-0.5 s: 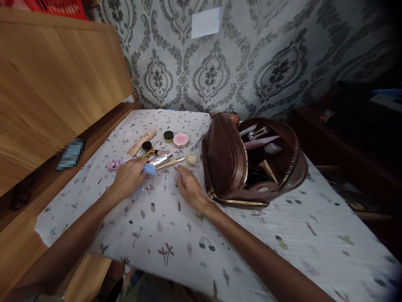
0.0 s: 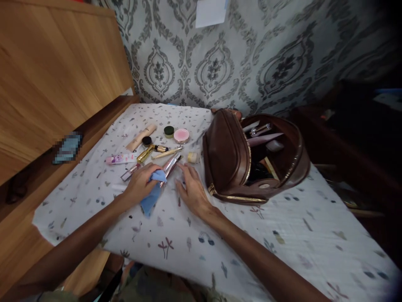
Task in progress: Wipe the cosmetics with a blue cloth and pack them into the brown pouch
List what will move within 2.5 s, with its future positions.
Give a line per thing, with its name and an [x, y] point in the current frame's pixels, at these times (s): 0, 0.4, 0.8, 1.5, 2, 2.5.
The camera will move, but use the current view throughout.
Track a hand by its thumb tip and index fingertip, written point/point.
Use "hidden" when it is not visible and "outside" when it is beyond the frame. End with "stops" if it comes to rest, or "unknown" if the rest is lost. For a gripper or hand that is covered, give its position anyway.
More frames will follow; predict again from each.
blue cloth: [153, 191] [138, 173] [154, 167] [163, 170] [159, 175] [162, 177]
rose-gold metallic tube: [168, 169] [164, 177] [165, 176] [171, 188] [180, 186] [180, 186]
left hand: [157, 176]/[163, 173] [137, 166]/[144, 160] [154, 162]/[160, 152] [172, 159]/[170, 157] [174, 165]/[167, 165] [176, 154]/[170, 162]
right hand: [176, 179]/[175, 164] [159, 176]/[160, 174] [161, 185]/[164, 171] [161, 208]/[169, 185] [184, 194]/[182, 183] [183, 202]/[182, 181]

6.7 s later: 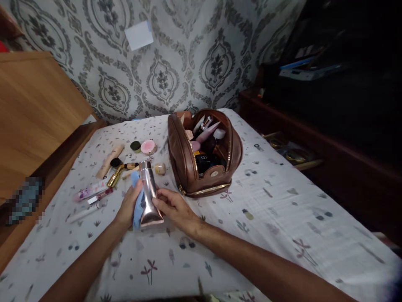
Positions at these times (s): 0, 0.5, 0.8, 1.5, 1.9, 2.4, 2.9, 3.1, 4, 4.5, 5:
blue cloth: [137, 201] [130, 204] [134, 217] [126, 214] [131, 224] [151, 204] [149, 217] [137, 202] [146, 206] [143, 215] [126, 199]
rose-gold metallic tube: [150, 197] [143, 193] [149, 214] [123, 204] [132, 195] [159, 173] [151, 185] [144, 193] [144, 187] [143, 189] [137, 196]
left hand: [147, 182]/[154, 186] [145, 193]/[145, 187] [150, 206]/[146, 209] [130, 176]/[137, 189] [134, 178]/[152, 182] [157, 195]/[162, 187] [150, 188]/[154, 191] [128, 177]/[136, 185] [145, 193]/[154, 183] [142, 185]/[146, 187] [125, 172]/[131, 172]
right hand: [148, 200]/[152, 204] [151, 199]/[157, 199] [153, 194]/[154, 179] [152, 195]/[158, 188] [138, 225]/[142, 208] [149, 200]/[155, 193] [156, 214]/[154, 182] [152, 222]/[150, 187] [149, 206]/[148, 182] [148, 212]/[147, 185] [143, 209]/[143, 201]

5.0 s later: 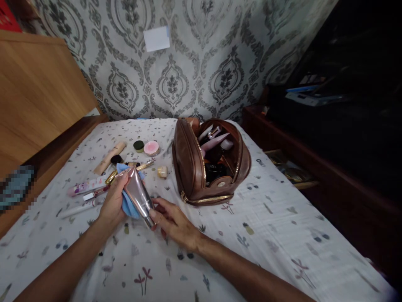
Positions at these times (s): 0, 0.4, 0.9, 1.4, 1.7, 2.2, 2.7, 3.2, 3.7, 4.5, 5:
blue cloth: [128, 200] [134, 195] [139, 190] [166, 212] [192, 204] [190, 172] [188, 175] stops
rose-gold metallic tube: [139, 198] [143, 194] [148, 186] [191, 208] [282, 211] [262, 129] [208, 117] [201, 121] [196, 125] hidden hidden
left hand: [131, 171]/[134, 171] [132, 174]/[139, 173] [151, 193]/[152, 182] [174, 223]/[185, 198] [196, 198]/[210, 175] [186, 171]/[198, 155] [183, 173]/[197, 156] [184, 173]/[196, 157] [182, 173]/[197, 157] [182, 175]/[195, 156] [182, 175]/[194, 156]
right hand: [146, 213]/[144, 204] [147, 219]/[148, 203] [149, 214]/[154, 200] [185, 220]/[187, 183] [296, 215]/[284, 192] [269, 131]/[264, 127] [211, 124]/[205, 120] unknown

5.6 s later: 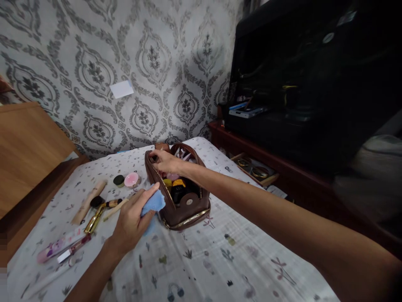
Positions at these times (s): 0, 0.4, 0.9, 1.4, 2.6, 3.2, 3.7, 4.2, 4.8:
blue cloth: [154, 203] [145, 190] [148, 171] [135, 200] [150, 220] [132, 204] [121, 207] [121, 221] [117, 251]
rose-gold metallic tube: [155, 159] [153, 160] [158, 159] [164, 158] hidden hidden hidden hidden hidden
slim beige tube with silver cap: [115, 210] [115, 210] [115, 210] [115, 210] [115, 210] [115, 209] [115, 209] [111, 222] [114, 249]
left hand: [152, 203]/[159, 184] [147, 178]/[153, 169] [144, 169]/[153, 163] [133, 191]/[137, 177] [154, 220]/[154, 214] [128, 209]/[129, 206] [118, 208]/[118, 207] [117, 223]/[119, 217] [107, 253]/[122, 244]
right hand: [152, 165]/[147, 157] [151, 164]/[146, 159] [153, 164]/[147, 159] [165, 150]/[160, 160] [141, 280]/[147, 276] [137, 257]/[149, 270] [134, 254]/[142, 267] [138, 247]/[135, 247] [143, 242]/[136, 232]

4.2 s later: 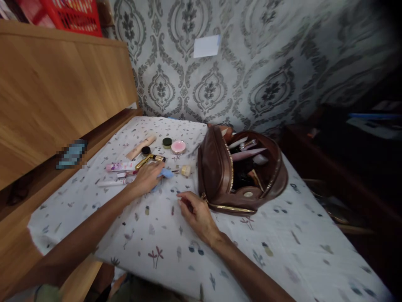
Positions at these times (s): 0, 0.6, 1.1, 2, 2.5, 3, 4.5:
blue cloth: [165, 174] [160, 194] [181, 200] [165, 188] [167, 190] [160, 186] [157, 188]
slim beige tube with silver cap: [168, 171] [174, 193] [175, 194] [176, 197] [187, 198] [192, 199] [191, 193]
left hand: [161, 174]/[164, 170] [153, 191]/[164, 192] [176, 198]/[181, 189] [168, 187]/[165, 190] [171, 192]/[169, 188] [165, 185]/[160, 189] [166, 170]/[155, 177]
right hand: [179, 201]/[175, 199] [181, 200]/[176, 189] [181, 206]/[176, 202] [182, 201]/[177, 199] [177, 204]/[174, 200] [181, 205]/[177, 198] [184, 201]/[186, 201]

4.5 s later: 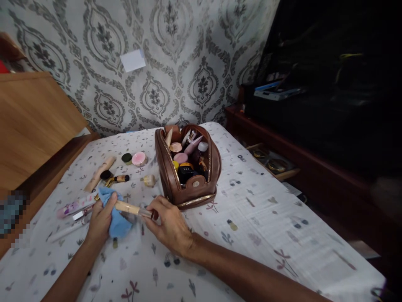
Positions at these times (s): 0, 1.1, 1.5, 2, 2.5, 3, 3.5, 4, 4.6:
blue cloth: [114, 215] [113, 198] [106, 199] [135, 203] [135, 208] [113, 197] [114, 196] [117, 205] [109, 211]
slim beige tube with silver cap: [133, 210] [129, 210] [128, 206] [139, 192] [136, 195] [130, 202] [129, 204] [145, 205] [139, 209]
left hand: [118, 192]/[113, 203] [122, 195]/[131, 198] [120, 192]/[121, 198] [138, 216]/[142, 195] [138, 212]/[142, 199] [118, 198]/[114, 185] [115, 202]/[118, 191] [116, 206]/[122, 206] [113, 203]/[116, 207]
right hand: [145, 216]/[146, 216] [128, 228]/[140, 231] [129, 227]/[139, 229] [136, 214]/[143, 212] [141, 220]/[145, 217] [137, 221]/[145, 223] [132, 212]/[140, 219] [147, 198]/[151, 202] [143, 217]/[148, 202]

